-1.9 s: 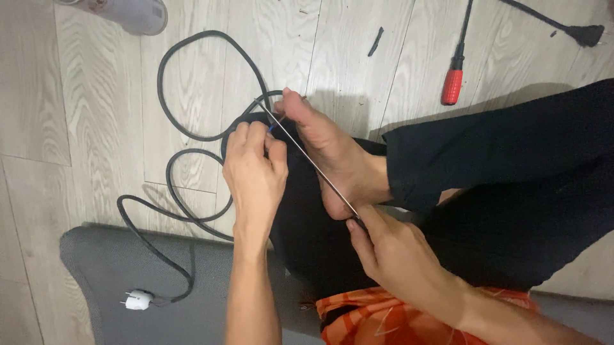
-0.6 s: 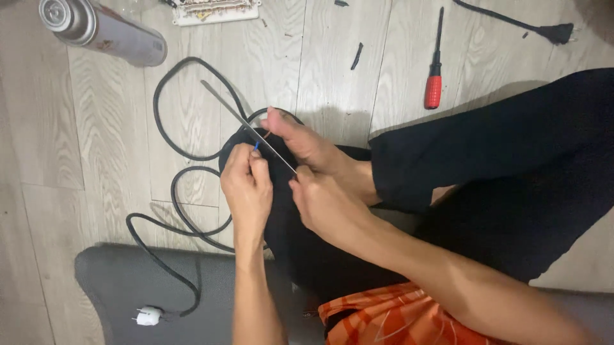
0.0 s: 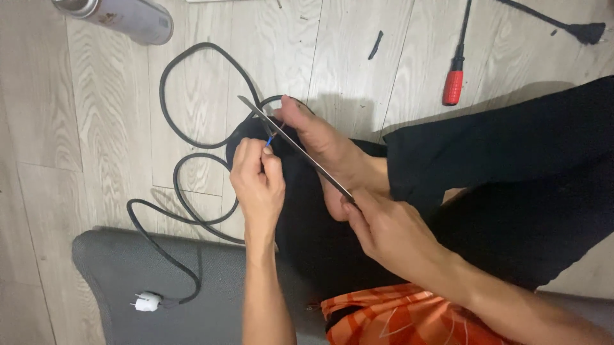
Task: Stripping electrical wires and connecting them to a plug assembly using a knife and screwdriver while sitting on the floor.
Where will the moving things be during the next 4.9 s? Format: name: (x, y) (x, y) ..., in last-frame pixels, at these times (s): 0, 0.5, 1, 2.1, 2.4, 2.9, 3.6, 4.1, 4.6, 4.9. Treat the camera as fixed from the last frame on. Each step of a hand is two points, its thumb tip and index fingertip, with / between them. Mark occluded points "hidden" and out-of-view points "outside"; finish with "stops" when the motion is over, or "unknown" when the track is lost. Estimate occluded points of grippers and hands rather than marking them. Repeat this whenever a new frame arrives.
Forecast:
long knife with dark handle: (309, 159) (304, 160) (282, 143) (394, 58) (399, 43) (457, 56) stops
black power cable with white plug: (199, 145) (199, 145) (200, 144) (190, 149) (179, 160) (227, 75) (327, 31) (313, 47) (281, 64) (283, 67)
left hand: (261, 149)/(273, 158) (262, 149)/(272, 159) (261, 152)/(266, 161) (254, 152)/(263, 161) (270, 188)/(278, 194) (520, 230)/(531, 209) outside outside outside outside
right hand: (341, 203)/(356, 219) (345, 201)/(353, 216) (314, 188)/(316, 185) (412, 95)/(427, 65) (419, 80)/(434, 46) (588, 190)/(557, 200) outside outside outside outside

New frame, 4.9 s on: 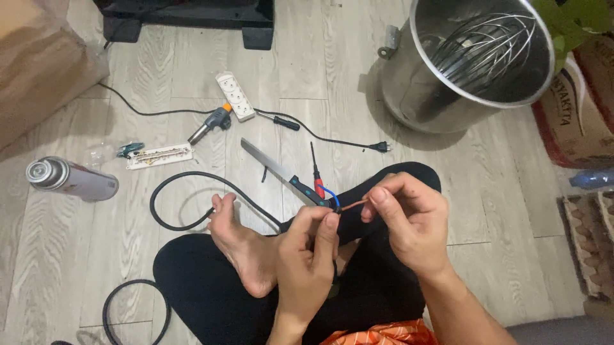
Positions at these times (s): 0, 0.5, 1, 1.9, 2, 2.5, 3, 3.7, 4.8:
black power cable with white plug: (160, 186) (156, 186) (157, 186) (149, 186) (148, 186) (145, 189) (144, 190) (107, 202) outside
left hand: (332, 218)/(337, 226) (342, 222)/(343, 217) (342, 221)/(350, 230) (324, 216)/(325, 227) (321, 216)/(325, 224) (330, 223)/(335, 222) (335, 222)/(340, 217) (326, 222)/(322, 213) (208, 293)/(204, 264)
right hand: (374, 191)/(371, 204) (377, 189)/(378, 208) (366, 182)/(368, 205) (363, 206)/(347, 198) (361, 208)/(347, 199) (347, 213)/(347, 213) (350, 209)/(348, 209) (349, 209)/(346, 209) (262, 257)/(279, 249)

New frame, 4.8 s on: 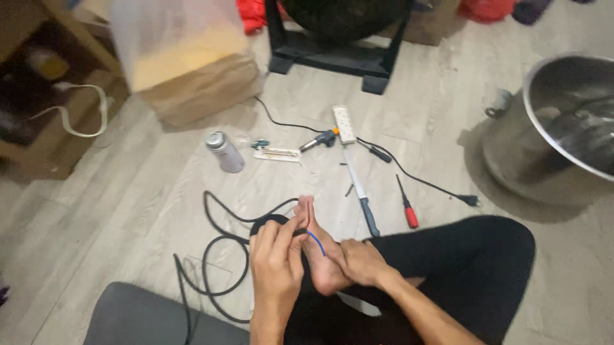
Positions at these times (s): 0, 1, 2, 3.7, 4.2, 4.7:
black power cable with white plug: (223, 232) (216, 222) (246, 205) (228, 223) (206, 234) (192, 240)
left hand: (299, 235)/(301, 216) (267, 244)/(270, 236) (302, 221)/(306, 225) (304, 225)/(301, 228) (298, 231)/(300, 235) (323, 231)/(322, 230)
right hand: (328, 251)/(342, 255) (283, 239)/(275, 231) (316, 239)/(333, 247) (316, 217)/(307, 219) (310, 240)/(310, 238) (342, 221)/(340, 226)

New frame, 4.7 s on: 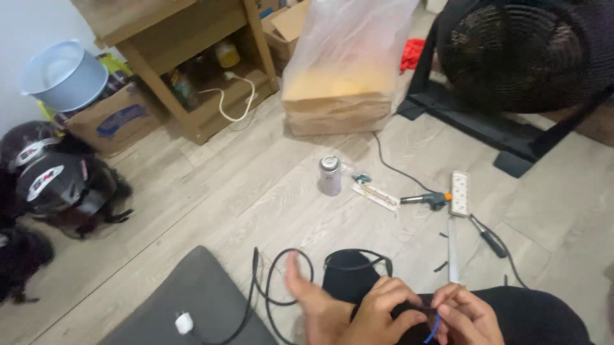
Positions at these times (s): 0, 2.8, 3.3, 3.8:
black power cable with white plug: (288, 250) hidden hidden (332, 241)

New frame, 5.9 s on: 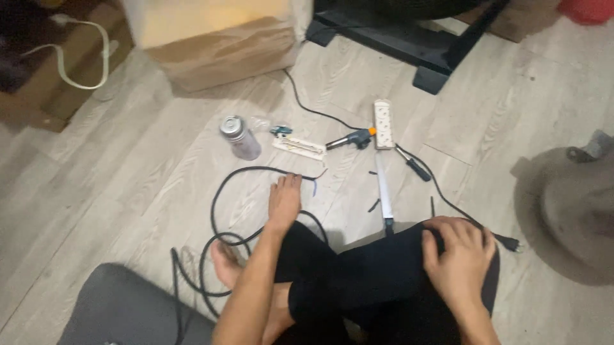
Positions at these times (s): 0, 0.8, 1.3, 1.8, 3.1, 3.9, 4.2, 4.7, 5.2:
black power cable with white plug: (214, 222) (262, 197) (315, 197) (314, 200) (243, 246) stops
open white power strip half with metal contacts: (299, 147) (299, 147) (299, 147) (312, 136) (317, 247) (315, 246) (317, 244) (310, 240) (306, 245)
left hand: (296, 194)/(298, 182) (369, 181)/(363, 163) (305, 154)/(309, 140) (314, 149)/(301, 134) (317, 261)/(278, 222) (325, 266)/(322, 234) (336, 282)/(340, 242) (342, 280)/(333, 245) (341, 282)/(330, 248)
right hand: (427, 233)/(426, 227) (369, 174)/(363, 174) (392, 159)/(377, 160) (385, 165)/(371, 162) (390, 288)/(384, 289) (365, 287)/(355, 274) (371, 278)/(358, 261) (367, 282)/(347, 263) (356, 282)/(342, 268)

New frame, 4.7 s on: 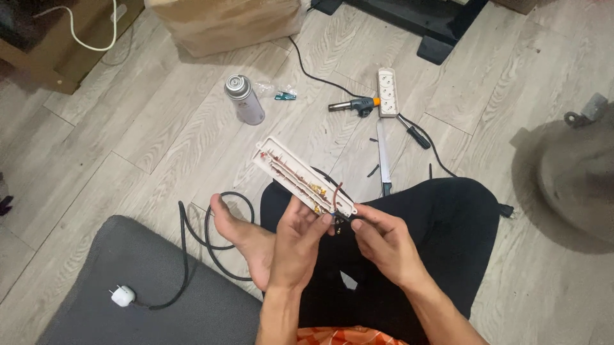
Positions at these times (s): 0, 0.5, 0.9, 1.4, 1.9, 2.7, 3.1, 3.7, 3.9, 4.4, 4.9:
left hand: (330, 214)/(324, 186) (330, 216)/(321, 188) (326, 222)/(306, 213) (329, 218)/(330, 213) (331, 213)/(336, 215) (323, 213)/(309, 201) (332, 210)/(323, 212) (325, 211)/(315, 210) (326, 218)/(316, 210) (329, 221)/(324, 211) (325, 221)/(325, 206)
right hand: (354, 221)/(337, 206) (344, 219)/(332, 210) (357, 210)/(351, 217) (355, 213)/(353, 229) (355, 213)/(338, 212) (344, 215)/(328, 211) (343, 217)/(334, 227) (333, 222)/(332, 229) (361, 202)/(353, 191) (334, 203)/(333, 200) (336, 208)/(336, 207)

